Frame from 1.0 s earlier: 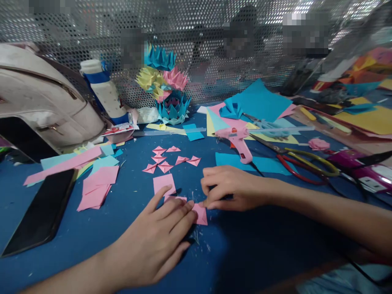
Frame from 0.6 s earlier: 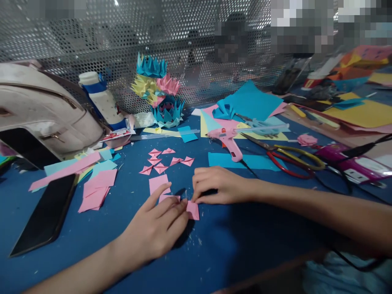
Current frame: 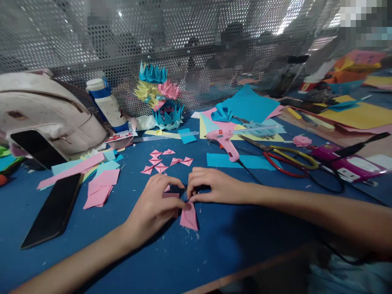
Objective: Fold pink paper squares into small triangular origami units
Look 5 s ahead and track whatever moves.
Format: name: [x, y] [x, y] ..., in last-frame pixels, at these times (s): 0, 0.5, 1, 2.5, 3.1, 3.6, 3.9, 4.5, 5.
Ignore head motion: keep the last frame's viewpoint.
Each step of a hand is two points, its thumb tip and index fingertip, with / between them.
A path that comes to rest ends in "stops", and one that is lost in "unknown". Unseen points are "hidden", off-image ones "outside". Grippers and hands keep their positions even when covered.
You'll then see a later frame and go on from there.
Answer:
pink paper folded into a triangular unit: [189, 216] [185, 213] [191, 204] [189, 204] [188, 204] [189, 208] [188, 206] [187, 200] [186, 203]
left hand: [181, 200]/[189, 207] [175, 196]/[189, 202] [178, 225]/[194, 213] [177, 228]/[198, 209] [176, 225]/[196, 209] [175, 225]/[195, 211] [177, 228]/[195, 211] [180, 230]/[196, 209] [180, 226]/[194, 210]
right hand: [190, 200]/[188, 199] [192, 205]/[195, 207] [197, 209]/[191, 201] [193, 195]/[192, 200] [200, 203]/[201, 204] [191, 198]/[187, 201] [188, 203]/[187, 202] [197, 208]/[194, 208] [196, 203]/[195, 202]

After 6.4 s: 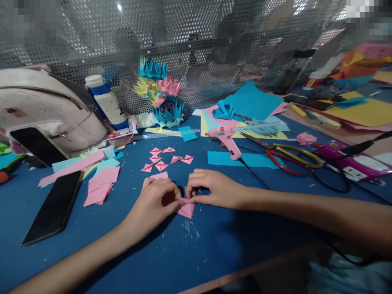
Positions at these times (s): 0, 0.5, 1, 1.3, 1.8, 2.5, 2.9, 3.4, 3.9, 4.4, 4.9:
left hand: [184, 199]/[179, 203] [183, 202]/[178, 205] [182, 201]/[187, 207] [182, 206]/[190, 208] [184, 216]/[190, 210] [186, 206]/[183, 208] [185, 204]/[184, 207] [188, 205]/[185, 208] [180, 214]/[188, 213] [179, 213]/[189, 212] [180, 214]/[190, 211]
right hand: [188, 201]/[190, 200] [189, 200]/[193, 199] [192, 203]/[191, 205] [194, 202]/[192, 205] [197, 208]/[198, 206] [191, 212]/[192, 205] [192, 209]/[191, 206] [192, 203]/[195, 204] [190, 206]/[191, 202] [188, 205]/[186, 202] [188, 204]/[187, 203]

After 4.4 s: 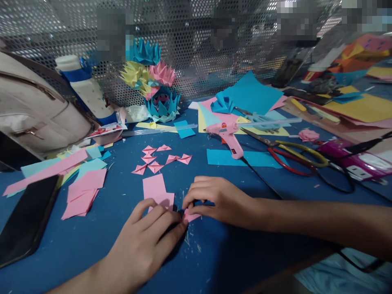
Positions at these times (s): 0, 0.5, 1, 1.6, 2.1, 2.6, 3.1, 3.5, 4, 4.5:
left hand: [177, 229]/[188, 224] [178, 229]/[190, 222] [180, 228]/[189, 223] [180, 228]/[190, 224] [181, 228]/[191, 222] [178, 230]/[190, 223] [177, 235]/[187, 228] [173, 247]/[188, 229] [189, 225]/[182, 218] [183, 215]/[183, 219]
right hand: [187, 214]/[185, 210] [187, 213]/[185, 212] [189, 213]/[186, 210] [188, 214]/[187, 210] [191, 213]/[187, 213] [192, 212]/[191, 216] [196, 217]/[194, 215] [200, 219]/[200, 216] [196, 219]/[197, 215] [190, 218]/[191, 205]

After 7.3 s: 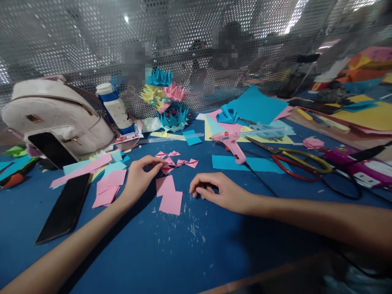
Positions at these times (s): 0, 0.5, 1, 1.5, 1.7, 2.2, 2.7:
left hand: [162, 163]/[166, 163] [163, 170]/[165, 171] [163, 189]/[160, 183] [164, 188]/[163, 186] stops
right hand: [198, 189]/[192, 194] [200, 193]/[194, 201] [201, 193]/[195, 202] [207, 173]/[219, 178] [233, 150]/[254, 157] [235, 158]/[250, 161] [237, 157]/[251, 161]

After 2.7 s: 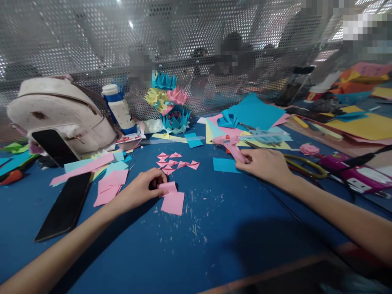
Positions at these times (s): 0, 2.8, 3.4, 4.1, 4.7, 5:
pink paper square: [168, 189] [167, 189] [181, 187] [189, 194] [193, 202] [193, 202]
left hand: [166, 189]/[165, 186] [168, 189]/[166, 186] [182, 191]/[180, 177] [187, 192]/[185, 188] [188, 196]/[187, 200] [184, 197]/[188, 201]

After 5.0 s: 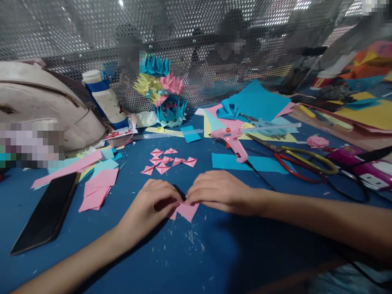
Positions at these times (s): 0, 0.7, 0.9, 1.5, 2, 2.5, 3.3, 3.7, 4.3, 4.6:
pink paper square: [187, 210] [187, 208] [188, 208] [187, 209] [185, 207] [186, 212] [188, 210] [189, 208] [179, 193] [190, 216]
left hand: [179, 200]/[183, 204] [174, 210]/[186, 210] [174, 211]/[186, 211] [175, 211]/[186, 210] [182, 240]/[193, 221] [179, 239]/[192, 219] [183, 215]/[187, 204] [185, 205]/[179, 205] [176, 188]/[170, 192] [187, 208]/[190, 191]
right hand: [198, 201]/[188, 204] [202, 208]/[189, 210] [202, 207]/[190, 210] [203, 209]/[191, 212] [200, 213]/[187, 210] [187, 215]/[177, 207] [201, 203]/[201, 201] [192, 200]/[196, 203] [193, 204]/[197, 203] [193, 204]/[198, 206]

